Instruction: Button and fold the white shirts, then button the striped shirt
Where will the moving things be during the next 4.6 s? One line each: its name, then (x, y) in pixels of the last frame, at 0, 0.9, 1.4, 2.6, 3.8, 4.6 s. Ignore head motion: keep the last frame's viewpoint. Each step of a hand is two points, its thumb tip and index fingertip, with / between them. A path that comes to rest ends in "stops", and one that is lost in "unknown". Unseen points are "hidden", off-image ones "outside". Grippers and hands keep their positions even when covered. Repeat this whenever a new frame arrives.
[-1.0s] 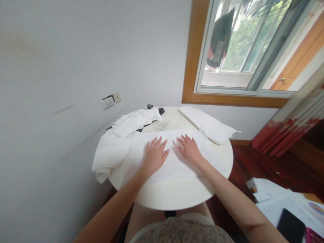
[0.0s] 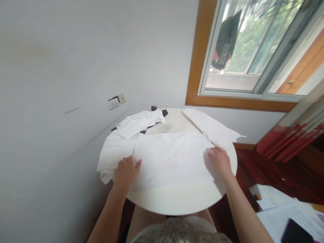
folded white shirt: (175, 159) (188, 145) (230, 115) (220, 112) (215, 116) (207, 115)
left hand: (139, 160)/(133, 159) (150, 154)/(149, 148) (187, 117)/(189, 113) (200, 124)/(205, 123) (208, 144)/(210, 136) (134, 130)/(130, 124)
right hand: (209, 154)/(211, 150) (210, 148)/(206, 145) (252, 126)/(251, 124) (222, 132)/(235, 126) (211, 135)/(213, 129) (183, 141)/(180, 138)

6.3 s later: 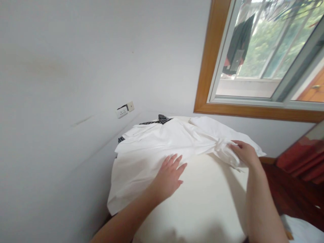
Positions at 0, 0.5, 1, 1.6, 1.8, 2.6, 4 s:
loose white long-sleeved shirt: (162, 150) (164, 155) (175, 170) (174, 174) (172, 175) (172, 173) (189, 184)
left hand: (182, 181)/(187, 166) (163, 190)/(167, 191) (213, 217)/(212, 222) (138, 138)/(132, 134) (131, 141)/(124, 141) (119, 139)/(115, 138) (197, 151)/(200, 148)
right hand: (230, 145)/(229, 143) (239, 142)/(239, 139) (226, 141)/(224, 137) (200, 152)/(195, 149) (198, 154)/(197, 149) (203, 154)/(199, 148) (203, 146)/(199, 147)

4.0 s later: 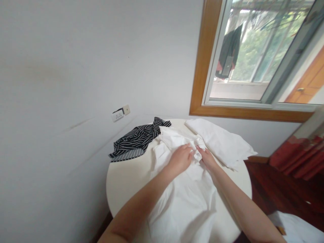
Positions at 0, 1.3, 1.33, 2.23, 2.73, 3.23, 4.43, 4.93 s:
loose white long-sleeved shirt: (185, 186) (187, 184) (186, 184) (189, 185) (188, 183) (190, 182) (193, 184) (194, 183)
left hand: (191, 153)/(194, 149) (169, 146)/(168, 144) (169, 146)/(168, 144) (156, 138)/(158, 135) unknown
right hand: (197, 147)/(194, 149) (205, 152)/(201, 143) (204, 152)/(201, 143) (186, 160)/(181, 160) (186, 166)/(180, 164) (194, 155)/(189, 152) (207, 144)/(207, 144) (212, 142)/(210, 143)

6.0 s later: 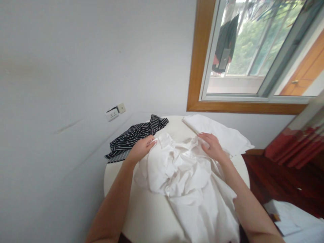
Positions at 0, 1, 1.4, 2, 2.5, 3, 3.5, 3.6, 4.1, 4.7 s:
loose white long-sleeved shirt: (187, 180) (187, 173) (188, 173) (188, 173) (189, 172) (189, 173) (187, 172) (187, 172) (187, 173) (190, 171)
left hand: (155, 142)/(154, 144) (160, 132)/(160, 128) (165, 145)/(166, 141) (167, 150)/(169, 147) (167, 150)/(169, 146) (167, 149)/(168, 144) (140, 145)/(145, 142) (141, 150)/(145, 145) (148, 142)/(151, 139) (148, 139)/(149, 140)
right hand: (202, 144)/(198, 136) (188, 129)/(188, 125) (190, 151)/(184, 145) (211, 131)/(209, 129) (249, 120)/(244, 116) (179, 152)/(175, 144) (175, 159)/(172, 152) (175, 158)/(173, 153) (175, 158)/(168, 154) (181, 152)/(176, 148)

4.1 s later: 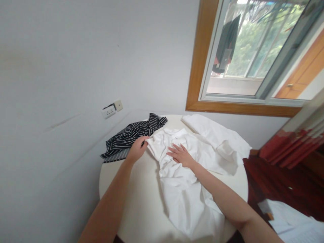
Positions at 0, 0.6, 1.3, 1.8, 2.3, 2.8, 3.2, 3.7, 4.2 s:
left hand: (147, 141)/(150, 139) (146, 138)/(147, 139) (142, 146)/(142, 146) (141, 151)/(139, 150) (141, 138)/(139, 139) (134, 158)/(134, 157) (136, 138)/(137, 138) (114, 147)/(110, 145) (114, 142)/(116, 144)
right hand: (174, 159)/(167, 154) (180, 152)/(175, 149) (184, 149)/(179, 145) (185, 148)/(180, 144) (186, 147)/(182, 143) (186, 147)/(182, 144) (186, 147)/(182, 144) (178, 157)/(174, 147) (176, 158)/(173, 149)

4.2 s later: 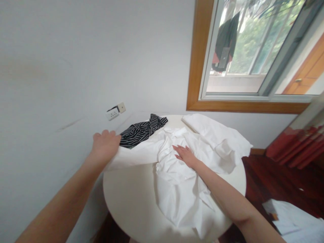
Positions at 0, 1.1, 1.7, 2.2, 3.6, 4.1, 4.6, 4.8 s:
loose white long-sleeved shirt: (182, 172) (181, 172) (179, 172) (181, 171) (179, 181) stops
left hand: (116, 141)/(118, 142) (163, 147)/(163, 141) (164, 147)/(163, 141) (156, 144)/(155, 139) (167, 151)/(165, 143) (158, 142)/(159, 141) (167, 143)/(165, 138) (168, 143)/(165, 137)
right hand: (175, 156)/(173, 147) (177, 141)/(177, 142) (173, 141)/(175, 141) (181, 140)/(181, 140) (180, 154)/(181, 145) (179, 143)/(179, 138) (176, 145)/(177, 139) (175, 144)/(177, 138)

